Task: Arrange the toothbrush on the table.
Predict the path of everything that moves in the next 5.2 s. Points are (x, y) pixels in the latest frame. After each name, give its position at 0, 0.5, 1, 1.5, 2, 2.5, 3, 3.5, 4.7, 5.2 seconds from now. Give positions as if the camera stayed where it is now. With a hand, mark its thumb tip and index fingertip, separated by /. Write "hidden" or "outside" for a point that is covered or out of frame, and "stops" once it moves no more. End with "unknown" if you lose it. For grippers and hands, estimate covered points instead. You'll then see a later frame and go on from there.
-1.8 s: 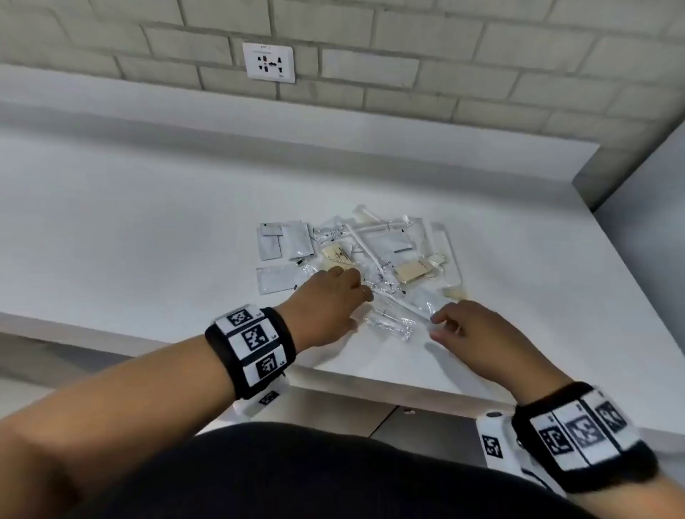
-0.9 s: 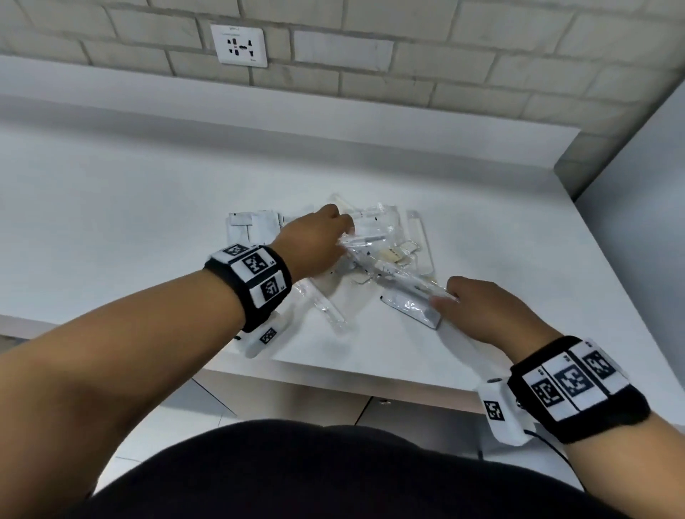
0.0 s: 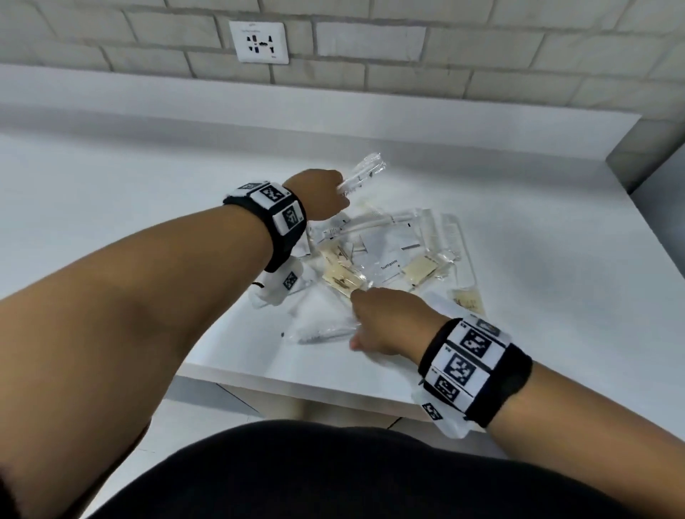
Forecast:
wrapped white toothbrush: hidden hidden (281, 150) (275, 153) (260, 149) (267, 152) (271, 135) (273, 151) (281, 135) (268, 125)
wrapped white toothbrush: hidden hidden hidden (249, 118) (261, 110) (276, 111) (267, 102) (270, 105) (268, 108) (255, 104)
wrapped white toothbrush: (356, 179) (344, 187) (244, 154) (249, 115) (249, 115) (249, 115) hidden hidden hidden hidden
wrapped white toothbrush: (330, 334) (387, 274) (317, 151) (335, 125) stops
left hand: (345, 194)/(332, 192) (348, 210)/(337, 211) (275, 168)/(266, 167) (281, 135)/(281, 126) (250, 160)/(262, 153) (259, 151)/(280, 150) (258, 158)/(262, 150) (268, 146)/(278, 142) (296, 164)/(300, 147) (267, 161)/(279, 141)
right hand: (350, 338)/(357, 312) (451, 294)/(435, 287) (339, 181)/(340, 179) (305, 166)/(299, 152) (311, 163)/(307, 172) (326, 162)/(327, 151) (317, 159)/(319, 161) (320, 157)/(321, 154) (300, 169)/(306, 161) (282, 159)/(298, 154)

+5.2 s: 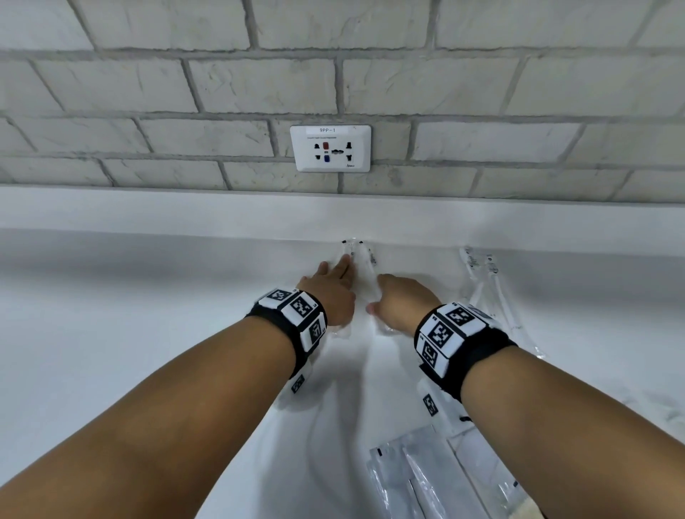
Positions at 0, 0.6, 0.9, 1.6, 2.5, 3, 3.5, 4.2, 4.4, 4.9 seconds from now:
wrapped white toothbrush: (370, 273) (357, 286) (355, 265) stops
wrapped white toothbrush: hidden hidden (470, 344) (381, 292) (374, 276) stops
wrapped white toothbrush: (473, 274) (473, 274) (473, 274) (473, 274) (461, 281) (421, 296) (395, 287) (390, 279) stops
wrapped white toothbrush: (505, 300) (505, 300) (505, 300) (505, 300) (505, 300) (505, 300) (505, 300) (504, 294) (480, 281) (422, 299)
left hand: (345, 302)/(351, 266) (352, 288)/(346, 256) (381, 319)/(371, 271) (366, 318)/(360, 273) (375, 314)/(375, 279) (390, 326)/(378, 276) (386, 326)/(377, 277) (409, 328)/(402, 283) stops
right hand: (369, 303)/(383, 285) (373, 280)/(363, 265) (516, 320)/(466, 315) (386, 304)/(390, 276) (472, 311)/(476, 318) (450, 305)/(445, 309) (405, 288)/(398, 276) (505, 315)/(515, 320) (489, 292)/(491, 284) (427, 308)/(420, 285)

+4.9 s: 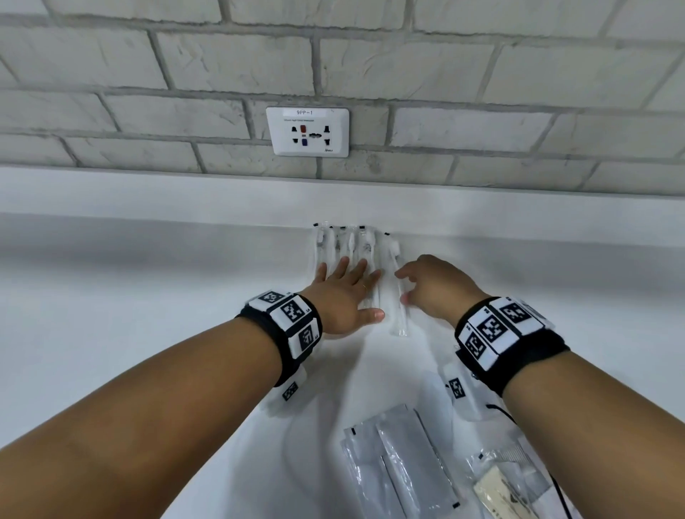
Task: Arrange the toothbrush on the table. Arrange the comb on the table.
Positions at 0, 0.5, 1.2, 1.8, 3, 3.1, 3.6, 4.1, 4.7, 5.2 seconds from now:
wrapped white toothbrush: (397, 284) (385, 272) (384, 263) stops
wrapped white comb: hidden hidden hidden (547, 431) (590, 401) (587, 383) (574, 403) (667, 463) (611, 433) (556, 370)
wrapped white comb: hidden hidden hidden (573, 383) (573, 383) (573, 383) (573, 383) (573, 383) (676, 423) (533, 345)
wrapped white comb: hidden hidden hidden outside outside outside (630, 409) outside outside (604, 302)
left hand: (383, 312)/(378, 269) (362, 295)/(347, 252) (357, 317)/(353, 269) (442, 498)/(425, 473) (547, 408)/(533, 386) (558, 389)/(530, 380) (559, 430)/(519, 420) (621, 476)/(611, 462) (620, 456)/(578, 459) (552, 314)/(572, 346)
right hand: (403, 293)/(397, 271) (381, 278)/(384, 246) (418, 299)/(408, 273) outside/(623, 492) outside outside (639, 448)/(649, 424) outside outside (553, 343)/(544, 334)

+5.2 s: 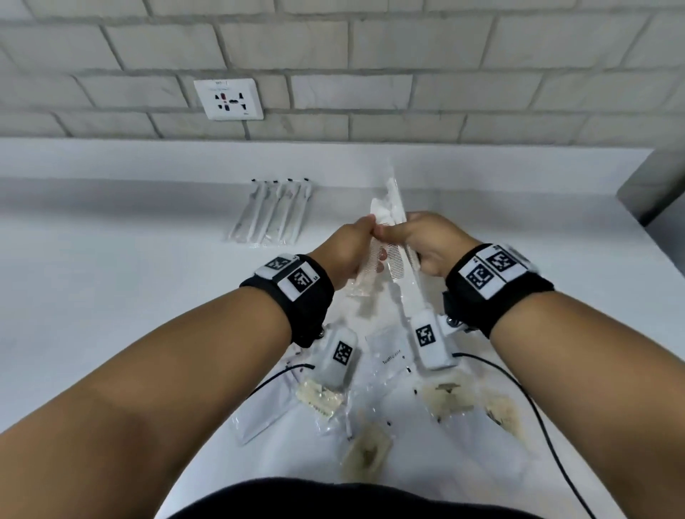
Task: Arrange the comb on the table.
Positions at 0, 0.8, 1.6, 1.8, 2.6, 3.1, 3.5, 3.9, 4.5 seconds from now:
wrapped white comb: (370, 257) (334, 238) (360, 257) (371, 264) (346, 229) (339, 220) (331, 215) hidden hidden
wrapped white comb: hidden (340, 206) (392, 189) (379, 184) (354, 206) (357, 205) (336, 194) (323, 191) (336, 180)
wrapped white comb: (400, 262) hidden hidden (439, 237) stops
wrapped white comb: (396, 203) (413, 204) stops
left hand: (372, 218)/(386, 241) (336, 233)/(346, 218) (335, 241)/(346, 240) (374, 260)/(355, 262) (335, 248)/(329, 247) (339, 235)/(341, 222) (341, 233)/(332, 230) (337, 224)/(325, 229) (339, 225)/(344, 207)
right hand: (374, 240)/(372, 236) (354, 257)/(371, 235) (419, 218)/(424, 223) (429, 217)/(410, 206) (366, 260)/(374, 233) (363, 248)/(371, 221) (353, 257)/(356, 221) (340, 251)/(348, 212) (397, 190)/(399, 188)

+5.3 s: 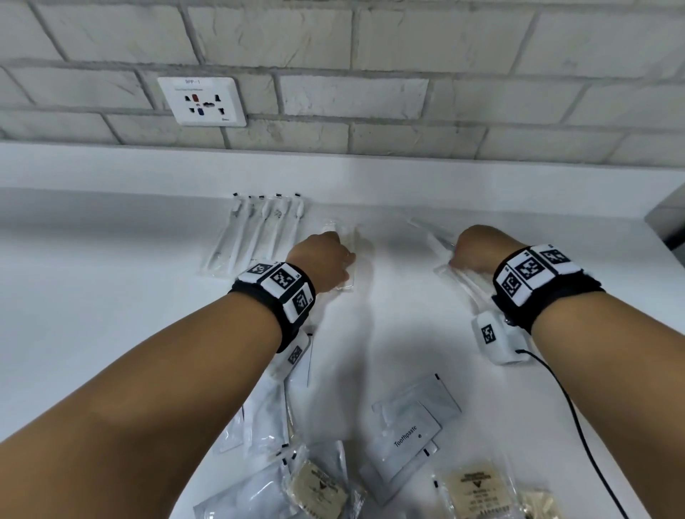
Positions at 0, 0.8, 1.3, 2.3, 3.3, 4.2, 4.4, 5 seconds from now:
wrapped white comb: (441, 248) (381, 255) (365, 257) (378, 238) (378, 238) (378, 238) (378, 238) (344, 256)
wrapped white comb: (471, 287) hidden hidden (436, 282) (385, 256) (386, 250) (386, 250) (363, 258)
wrapped white comb: (427, 238) (427, 238) (427, 238) (427, 238) (427, 238) (427, 238) (422, 249) (385, 244)
left hand: (344, 270)/(348, 264) (342, 267)/(349, 260) (344, 270)/(353, 259) (360, 274)/(368, 261) (374, 278)/(370, 253) (391, 277)/(391, 253) (392, 278)/(392, 253) (333, 259)/(336, 241)
right hand: (445, 262)/(466, 267) (398, 236)/(371, 222) (383, 273)/(381, 246) (421, 283)/(442, 285) (380, 274)/(381, 240) (443, 246)/(437, 238) (420, 272)/(415, 247) (365, 279)/(362, 258)

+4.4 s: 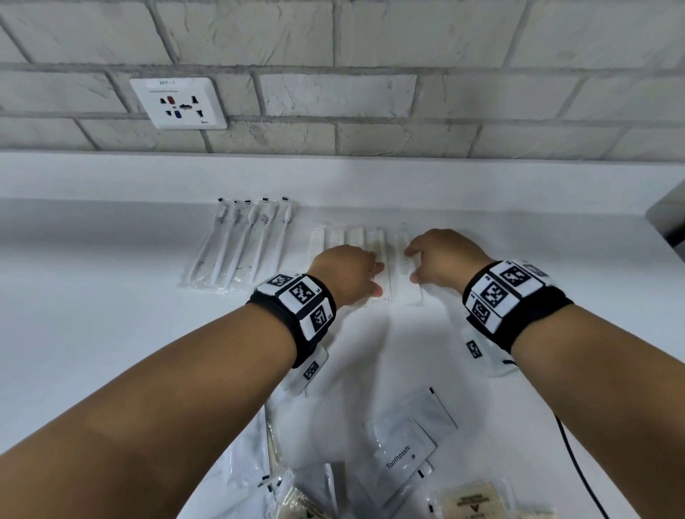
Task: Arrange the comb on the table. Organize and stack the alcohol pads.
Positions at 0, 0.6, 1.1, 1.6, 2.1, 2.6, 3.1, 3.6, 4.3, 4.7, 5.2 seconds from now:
wrapped white comb: (355, 238) (335, 263) (360, 247) stops
wrapped white comb: (377, 255) (354, 265) (375, 264) stops
wrapped white comb: (409, 263) (367, 258) (365, 274) (399, 266) stops
white alcohol pad packet: (248, 455) (248, 455) (248, 455) (248, 455) (248, 455) (248, 455) (247, 458) (214, 438) (223, 485) (256, 457) (300, 489)
white alcohol pad packet: outside outside outside outside outside outside outside outside (221, 495) (270, 449) (302, 487)
white alcohol pad packet: (414, 413) (414, 413) (414, 413) (414, 413) (414, 413) (414, 413) (388, 433) (416, 410) (395, 389) (335, 435) (524, 516)
left hand: (383, 285)/(384, 258) (322, 266)/(325, 247) (327, 265)/(327, 246) (366, 283)/(365, 267) (390, 273)/(386, 267) (253, 353)/(262, 350) (237, 454)/(274, 423) (220, 439)/(204, 442) (222, 518)/(220, 475) (272, 476)/(257, 453) outside/(303, 470)
right hand: (413, 278)/(407, 251) (355, 286)/(352, 265) (362, 269)/(360, 243) (404, 279)/(401, 256) (404, 275)/(400, 243) (445, 369)/(439, 326) (408, 473)/(383, 439) (423, 457)/(401, 404) (422, 420)/(404, 401) (313, 491)/(336, 429) outside

